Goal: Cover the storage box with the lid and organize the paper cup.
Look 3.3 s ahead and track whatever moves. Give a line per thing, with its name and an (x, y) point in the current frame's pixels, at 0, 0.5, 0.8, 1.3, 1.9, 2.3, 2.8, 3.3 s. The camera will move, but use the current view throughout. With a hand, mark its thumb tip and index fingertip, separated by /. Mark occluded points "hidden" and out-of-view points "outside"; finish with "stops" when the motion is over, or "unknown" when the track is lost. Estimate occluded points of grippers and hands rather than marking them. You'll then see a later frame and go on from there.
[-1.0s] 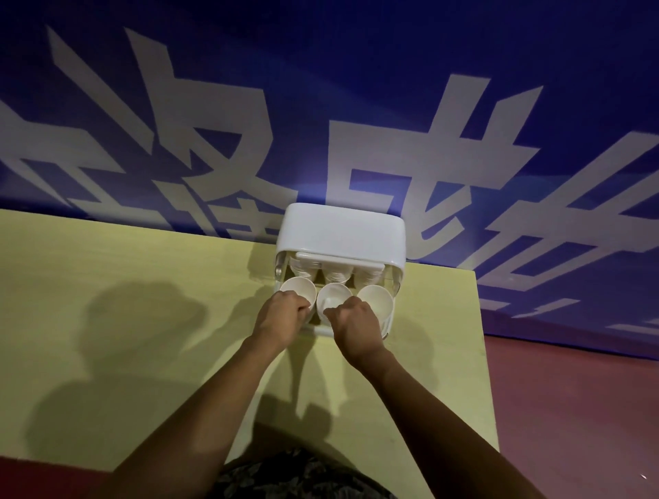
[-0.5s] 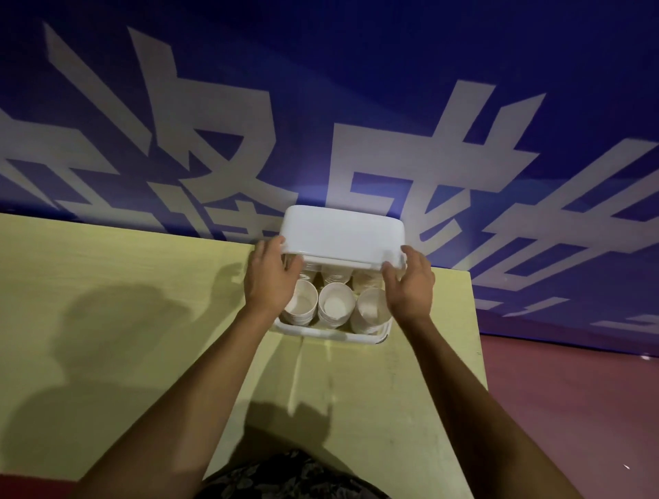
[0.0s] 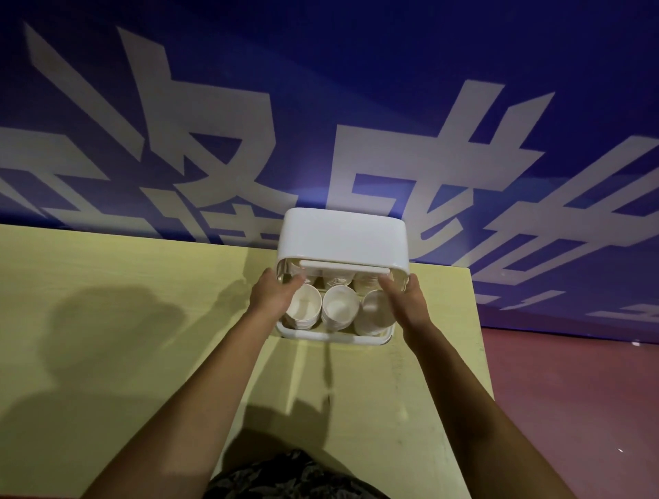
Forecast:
clear box lid with white handle: (343, 270) (343, 270) (343, 270) (343, 270) (344, 268) (341, 290) (338, 301) (340, 302)
stack of white paper cups: (303, 307) (303, 290) stops
stack of white paper cups: (376, 312) (374, 294) stops
left hand: (303, 273)/(282, 277) (297, 295)/(299, 297) (297, 294)/(297, 289) (287, 287)/(270, 285) (313, 255)/(285, 268) (311, 288)/(292, 289) (307, 330)/(280, 315) (296, 327)/(279, 312)
right hand: (381, 273)/(396, 277) (373, 302)/(370, 297) (342, 315)/(339, 317) (351, 310)/(351, 320) (376, 256)/(389, 270) (374, 293)/(383, 292) (363, 337)/(388, 315) (369, 334)/(390, 317)

